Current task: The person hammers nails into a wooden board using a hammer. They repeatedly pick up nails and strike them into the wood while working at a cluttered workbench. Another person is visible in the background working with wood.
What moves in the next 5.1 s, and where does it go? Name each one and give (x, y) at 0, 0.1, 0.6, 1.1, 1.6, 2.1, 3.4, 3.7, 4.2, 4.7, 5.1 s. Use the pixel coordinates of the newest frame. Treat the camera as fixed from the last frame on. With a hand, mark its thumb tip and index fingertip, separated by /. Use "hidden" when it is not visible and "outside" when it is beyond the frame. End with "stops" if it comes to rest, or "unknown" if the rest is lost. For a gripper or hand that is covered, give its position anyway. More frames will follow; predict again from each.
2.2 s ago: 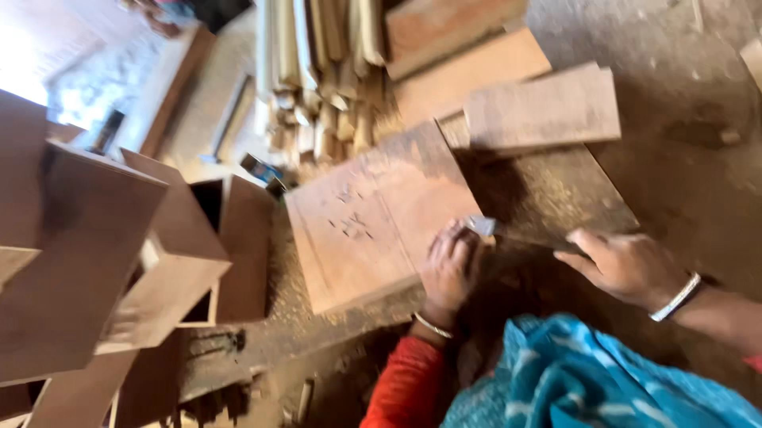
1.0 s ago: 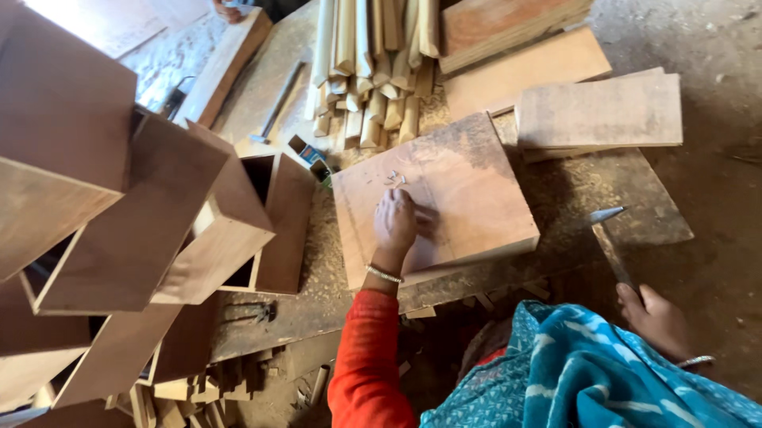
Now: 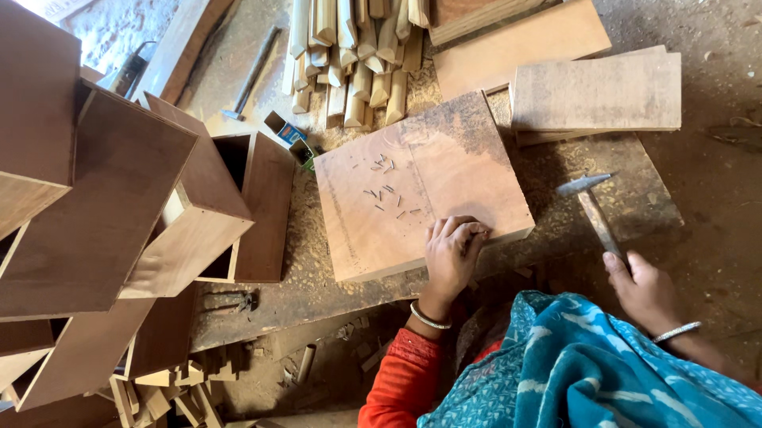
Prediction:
steel hammer with wooden handle: (596, 216) (590, 216) (537, 243) (555, 238) (561, 240) (663, 245) (545, 227) (542, 226) (538, 234) (537, 226) (511, 226)
small metal nail: hidden hidden hidden hidden hidden hidden hidden hidden (379, 191) (417, 245) (415, 248)
left hand: (483, 235)/(482, 229) (483, 234)/(482, 229) (483, 235)/(476, 224) (480, 237)/(472, 214) (477, 240)/(473, 214) (477, 238)/(473, 213) (477, 240)/(468, 219) (390, 205)/(380, 201) (395, 209)/(389, 197) (420, 248)/(417, 244) (419, 253)/(414, 247)
right hand: (607, 257)/(613, 270) (602, 257)/(613, 266) (567, 274)/(586, 268) (585, 271)/(611, 266) (581, 269)/(591, 252) (605, 255)/(606, 237) (573, 256)/(599, 252) (568, 259)/(589, 254) (561, 266)/(580, 265) (553, 255)/(572, 254) (532, 252)/(551, 253)

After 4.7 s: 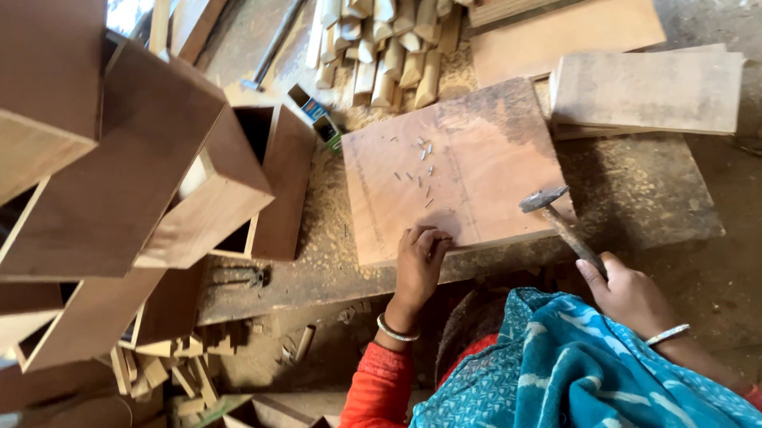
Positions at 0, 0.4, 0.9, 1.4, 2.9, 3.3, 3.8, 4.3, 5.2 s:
steel hammer with wooden handle: (568, 232) (544, 229) (496, 253) (531, 240) (511, 274) (513, 245) (499, 248) (493, 251) (509, 159)
left hand: (449, 242)/(446, 237) (447, 247)/(443, 240) (446, 251)/(441, 242) (380, 247)/(352, 240) (436, 253)/(427, 233) (434, 253)/(426, 233) (435, 255)/(427, 235) (437, 253)/(430, 234) (422, 214)/(418, 204)
right hand: (584, 263)/(600, 265) (565, 258)/(583, 262) (532, 274)/(552, 264) (556, 272)/(571, 265) (531, 290)/(540, 271) (536, 272)/(545, 261) (543, 269)/(552, 264) (533, 274)/(542, 267) (530, 197)/(533, 210)

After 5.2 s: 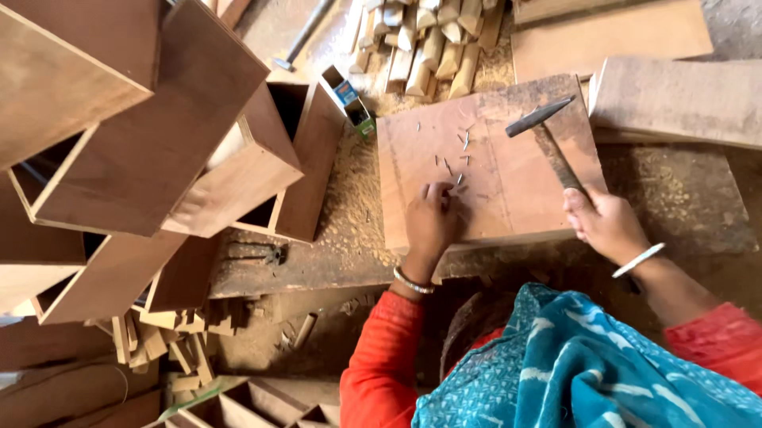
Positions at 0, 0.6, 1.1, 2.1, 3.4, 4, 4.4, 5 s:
steel hammer with wooden handle: (554, 155) (553, 141) (570, 135) (465, 251) (471, 201) (480, 215) (456, 230) (416, 222)
wooden box with flat plywood board top: (491, 164) (491, 164) (491, 164) (491, 164) (484, 156) (476, 153) (468, 166) (471, 178)
small metal nail: hidden (409, 191) (402, 233) (404, 230) hidden hidden hidden hidden
left hand: (454, 200)/(451, 189) (411, 197)/(412, 187) (404, 238)/(399, 233) (401, 236)/(400, 229) (391, 246)/(376, 207) (359, 222)/(359, 192) (348, 121)/(345, 103) (380, 106)/(387, 110)
right hand: (571, 195)/(569, 210) (568, 182)/(566, 201) (576, 178)/(575, 198) (477, 275)/(493, 265) (476, 245)/(487, 251) (473, 257)/(490, 255) (434, 259)/(456, 260) (381, 246)/(402, 254)

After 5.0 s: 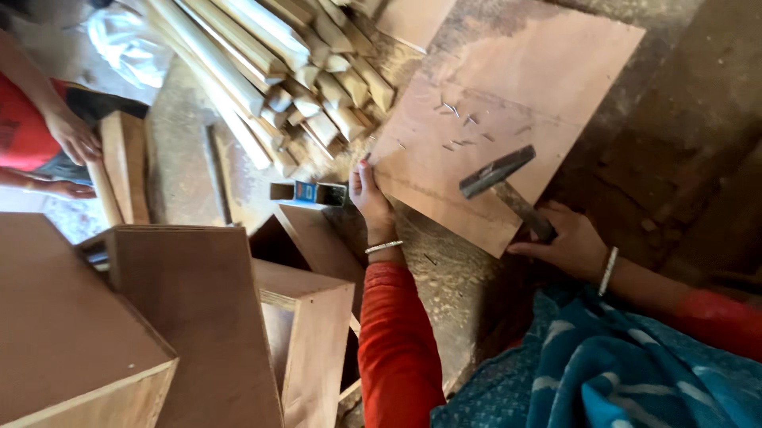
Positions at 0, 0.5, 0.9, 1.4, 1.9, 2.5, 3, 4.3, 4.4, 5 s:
steel hammer with wooden handle: (514, 199) (515, 206) (516, 208) (581, 243) (571, 244) (655, 261) (748, 312) (615, 227) stops
wooden box with flat plywood board top: (505, 119) (502, 125) (506, 130) (507, 125) (505, 124) (503, 129) (503, 129) (496, 136) stops
small metal nail: hidden hidden hidden hidden hidden hidden hidden (426, 190) (426, 203) (475, 260)
left hand: (364, 163)/(372, 160) (366, 166)/(372, 168) (371, 162)/(372, 172) (369, 157)/(372, 168) (372, 155)/(376, 167) (373, 157)/(377, 168) (371, 159)/(376, 170) (427, 199)/(424, 190) (430, 210)/(429, 203) (475, 262)/(474, 259)
right hand: (516, 250)/(537, 235) (511, 252)/(528, 232) (512, 259)/(528, 235) (586, 268)/(600, 254) (618, 281)/(629, 267) (629, 276)/(636, 251) (640, 285)/(642, 256) (621, 273)/(632, 268) (619, 273)/(626, 271) (617, 281)/(626, 284)

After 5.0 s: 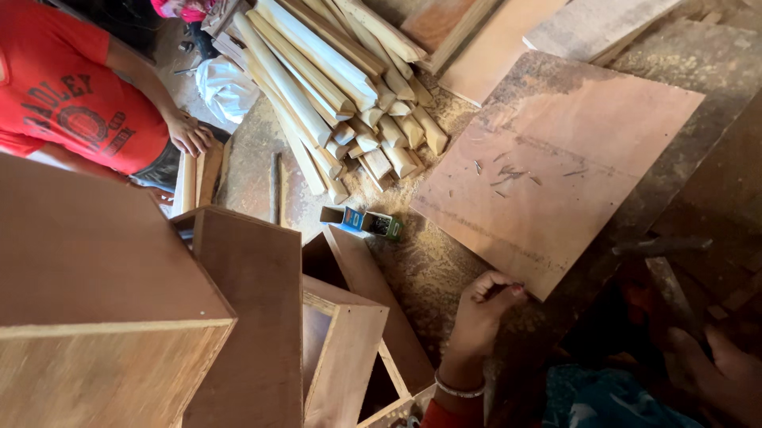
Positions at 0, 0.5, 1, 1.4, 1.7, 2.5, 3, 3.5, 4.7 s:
steel hammer with wooden handle: (670, 285) (692, 291) (674, 292) (665, 298) (641, 305) (605, 300) (593, 300) (606, 289) (570, 247)
left hand: (519, 290)/(518, 288) (530, 297)/(533, 290) (529, 293)/(530, 287) (527, 292)/(528, 286) (527, 290)/(528, 284) (525, 287)/(524, 280) (511, 254)/(506, 274) (513, 252)/(508, 272) (514, 257)/(513, 275)
right hand: (674, 340)/(685, 345) (690, 337)/(690, 344) (675, 341)/(685, 358) (670, 348)/(682, 364) (652, 350)/(669, 357) (646, 338)/(678, 335) (644, 339)/(672, 335) (658, 336)/(683, 326) (613, 271)/(634, 269)

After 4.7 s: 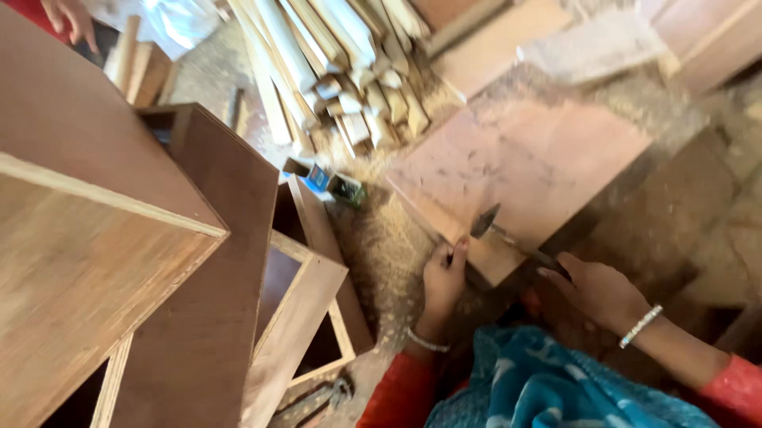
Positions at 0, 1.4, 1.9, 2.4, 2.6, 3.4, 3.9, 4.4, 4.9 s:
steel hammer with wooden handle: (514, 243) (566, 30) (596, 81) (602, 64) (607, 69) (643, 97) (673, 96) (678, 145) (695, 150)
wooden box with flat plywood board top: (516, 171) (526, 137) (505, 143) stops
left hand: (464, 243)/(458, 259) (459, 187)/(405, 216) (449, 133)/(438, 128) (473, 160)/(457, 149) (493, 202)/(484, 190) (647, 179)/(642, 173) (639, 184)/(638, 176) (641, 178)/(642, 171) (639, 182)/(634, 172)
right hand: (546, 270)/(560, 271) (594, 56)/(597, 50) (614, 107)/(619, 108) (617, 98)/(618, 103) (621, 104)/(626, 108) (669, 127)/(663, 134) (699, 125)/(696, 133) (735, 145)/(708, 137) (755, 146)/(727, 135)

